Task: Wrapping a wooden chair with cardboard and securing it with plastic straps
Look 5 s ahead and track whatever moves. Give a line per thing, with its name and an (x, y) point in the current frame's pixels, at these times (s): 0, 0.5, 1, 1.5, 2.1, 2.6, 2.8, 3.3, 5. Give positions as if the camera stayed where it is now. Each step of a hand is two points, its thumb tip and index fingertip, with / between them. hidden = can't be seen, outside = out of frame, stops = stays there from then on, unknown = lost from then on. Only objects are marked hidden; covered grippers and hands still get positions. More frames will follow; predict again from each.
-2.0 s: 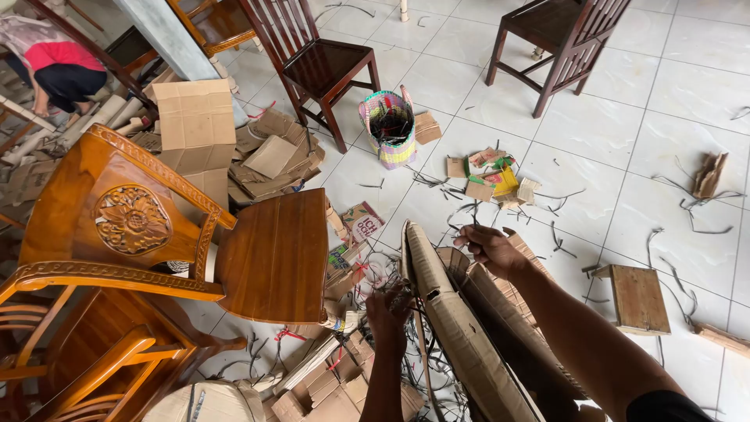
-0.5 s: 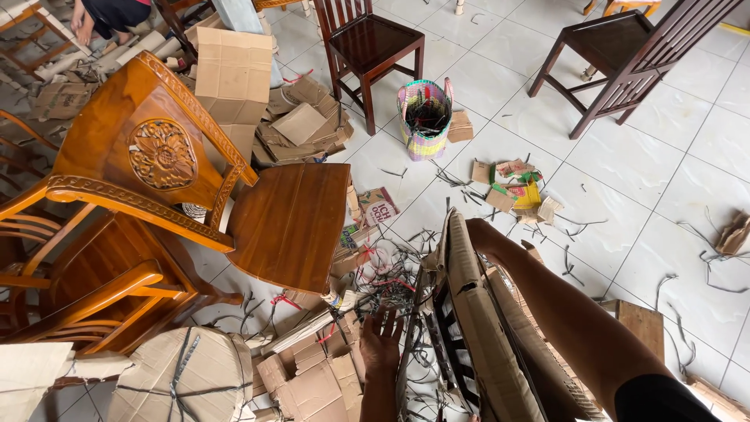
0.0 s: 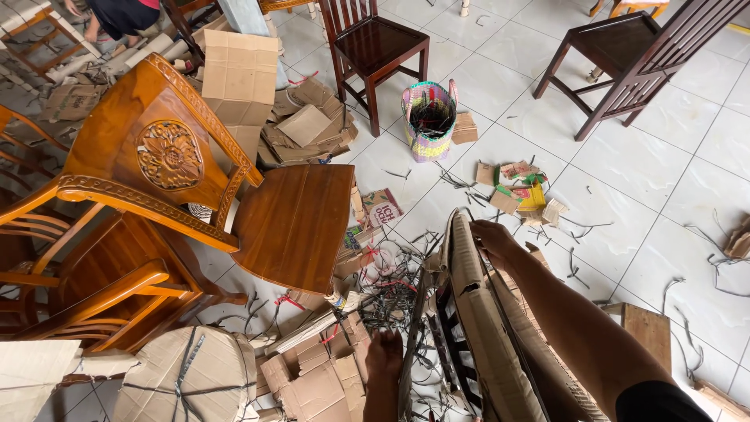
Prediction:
brown cardboard sheet: (537, 334) (530, 345) (513, 347) (486, 336) (484, 312) (495, 329) (499, 334) (497, 336) (488, 348)
left hand: (374, 328)/(380, 331) (401, 373)/(405, 384) outside outside outside outside outside outside (437, 384)/(445, 377)
right hand: (468, 224)/(463, 229) (512, 283)/(504, 285) (534, 352)/(526, 356) (525, 400)/(520, 410) outside/(522, 419) outside outside outside outside

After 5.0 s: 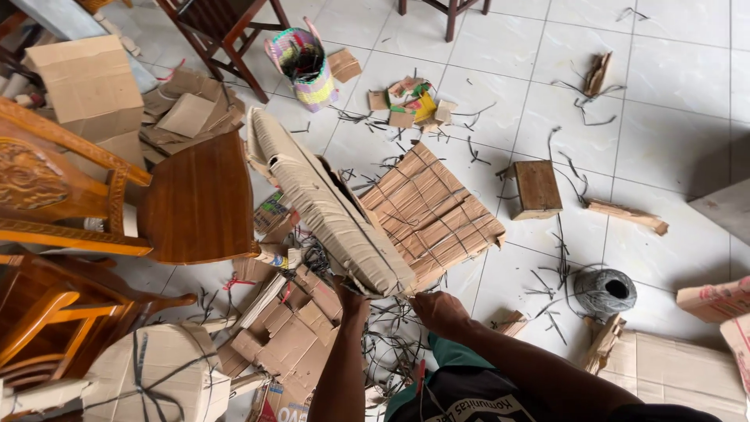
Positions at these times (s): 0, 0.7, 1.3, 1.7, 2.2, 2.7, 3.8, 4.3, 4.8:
brown cardboard sheet: (369, 223) (378, 234) (381, 238) (377, 237) (373, 239) (379, 228) (382, 223) (378, 245) (378, 243)
long grey plastic strap: (393, 293) (390, 287) (384, 271) (380, 270) (375, 267) (378, 252) (377, 236) (371, 253) (371, 255)
left hand: (344, 272)/(352, 265) (378, 324)/(381, 308) (396, 292)/(377, 305) (405, 298)/(400, 317) (401, 321)/(406, 332) (406, 321)/(404, 325) unknown
right hand: (410, 305)/(423, 313) (414, 316)/(411, 315) (430, 315)/(429, 316) (431, 314)/(432, 314) (450, 302)/(434, 307) (361, 148)/(359, 140) (306, 154)/(296, 169) (282, 180)/(288, 202) (280, 179)/(280, 200)

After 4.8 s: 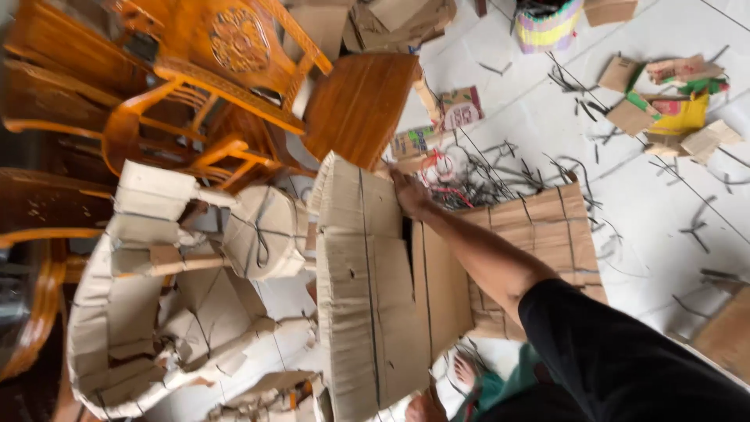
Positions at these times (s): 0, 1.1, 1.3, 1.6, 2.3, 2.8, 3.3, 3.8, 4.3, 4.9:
long grey plastic strap: (428, 293) (439, 369) (436, 359) (436, 362) (436, 362) (438, 353) (444, 349) (448, 352) (463, 340) (493, 338)
right hand: (393, 170)/(389, 181) (439, 397)/(437, 386) (413, 392)/(434, 376) (430, 372)/(438, 369) (430, 376)/(432, 385) (434, 376)/(429, 388) (437, 385)/(446, 392) (450, 376)/(463, 389) (463, 378)/(462, 383) (516, 393)/(507, 385)

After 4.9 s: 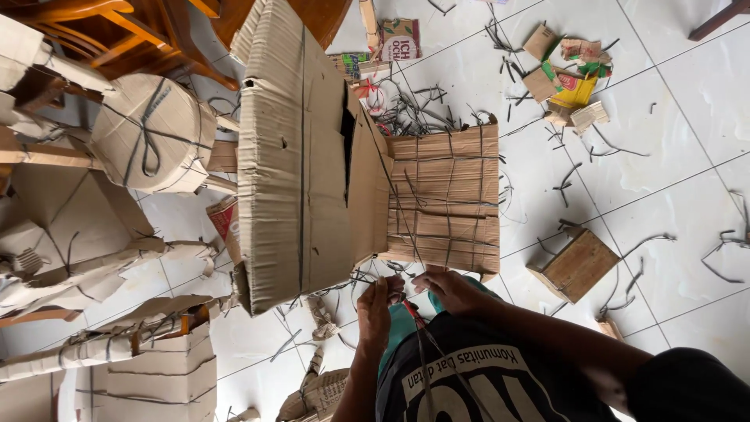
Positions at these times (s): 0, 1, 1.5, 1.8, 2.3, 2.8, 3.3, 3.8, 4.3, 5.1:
long grey plastic strap: (408, 240) (396, 251) (374, 249) (370, 246) (371, 248) (372, 245) (366, 256) (381, 246) (386, 238) (387, 242)
left hand: (381, 278)/(402, 280) (440, 305)/(434, 310) (468, 292)/(460, 298) (470, 297)/(458, 297) (412, 294)/(418, 293) (397, 286)/(407, 297) (368, 289)/(377, 295) (385, 270)/(389, 270) (389, 271)/(393, 272) (371, 267)/(372, 257)
right hand: (421, 289)/(413, 283) (408, 286)/(400, 284) (369, 266)/(364, 277) (369, 258)/(372, 273) (368, 262)/(375, 277) (370, 259)/(375, 275) (386, 271)/(384, 280) (415, 256)/(418, 268) (387, 256)/(394, 257) (391, 259)/(398, 265)

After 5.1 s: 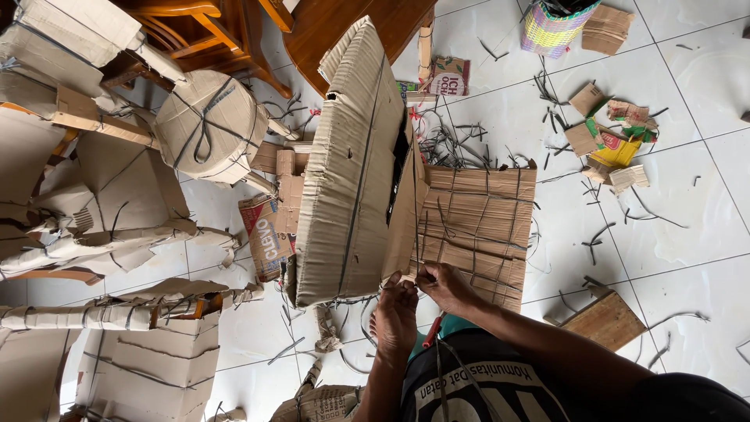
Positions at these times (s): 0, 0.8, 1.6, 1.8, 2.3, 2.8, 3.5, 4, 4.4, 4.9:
long grey plastic strap: (417, 264) (418, 264) (417, 263) (416, 265) (413, 269) (411, 269) (378, 282) (376, 284) (384, 279) (379, 274)
left hand: (397, 285)/(399, 276) (393, 283)/(407, 286) (412, 296)/(410, 303) (412, 292)/(407, 284) (393, 280)/(398, 283) (405, 292)/(399, 284) (356, 304)/(366, 307) (350, 300)/(355, 304) (357, 292)/(357, 297) (353, 307)/(362, 307)
right hand: (419, 281)/(424, 288) (419, 279)/(424, 290) (413, 283)/(428, 289) (412, 283)/(429, 288) (413, 286)/(418, 289) (412, 287)/(419, 291) (398, 264)/(398, 278) (402, 262)/(408, 275) (397, 239)/(406, 256) (389, 261)/(390, 268)

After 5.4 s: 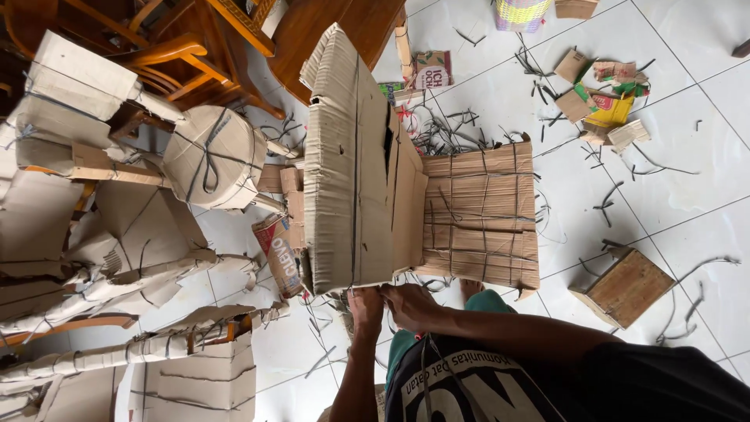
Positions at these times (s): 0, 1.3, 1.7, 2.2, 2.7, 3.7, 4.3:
left hand: (376, 289)/(378, 294) (380, 286)/(381, 286) (387, 282)/(387, 291) (388, 278)/(393, 282) (394, 284)/(397, 284) (398, 299)/(397, 291) (396, 292)/(399, 297)
right hand: (391, 302)/(385, 304) (401, 278)/(403, 272) (409, 266)/(405, 267) (400, 295)/(395, 300) (414, 300)/(411, 301) (400, 296)/(405, 300) (405, 299)/(408, 297)

